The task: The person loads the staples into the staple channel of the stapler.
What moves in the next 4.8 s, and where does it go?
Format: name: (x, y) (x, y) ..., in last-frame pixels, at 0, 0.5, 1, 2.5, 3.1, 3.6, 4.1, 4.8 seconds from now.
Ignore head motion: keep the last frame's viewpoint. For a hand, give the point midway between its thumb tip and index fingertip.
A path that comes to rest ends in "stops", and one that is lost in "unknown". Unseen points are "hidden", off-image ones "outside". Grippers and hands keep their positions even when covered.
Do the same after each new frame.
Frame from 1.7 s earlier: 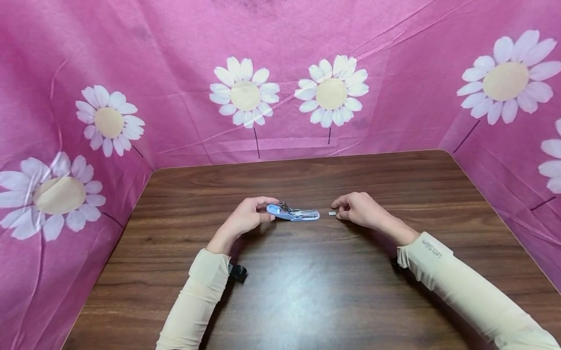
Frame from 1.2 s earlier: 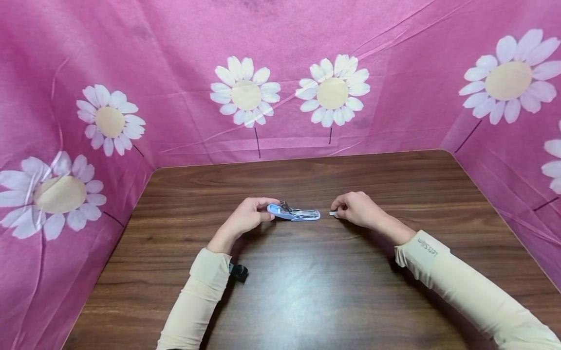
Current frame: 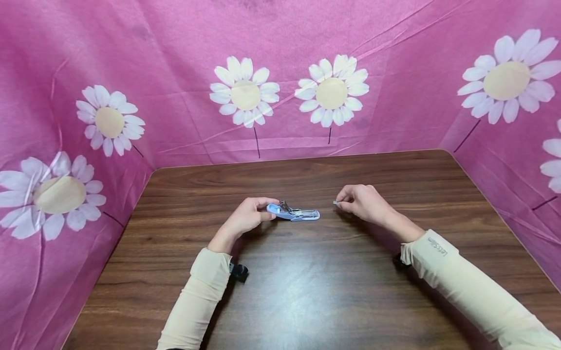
strip of silver staples: (336, 203) (334, 194) (325, 194) (308, 207) (305, 211) stops
right hand: (344, 205) (342, 194) (331, 194) (313, 208) (312, 212) stops

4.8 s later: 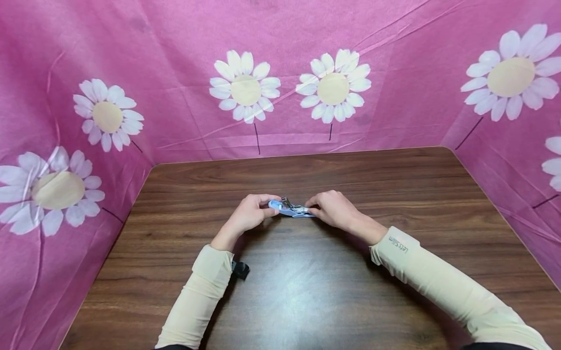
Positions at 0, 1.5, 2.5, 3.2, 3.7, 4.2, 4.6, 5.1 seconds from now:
small light blue stapler: (294, 210) (295, 210) (297, 208) (306, 207) (307, 206) (309, 206) stops
left hand: (286, 207) (286, 207) (295, 195) (310, 197) (317, 200) (319, 202) stops
right hand: (312, 210) (323, 210) stops

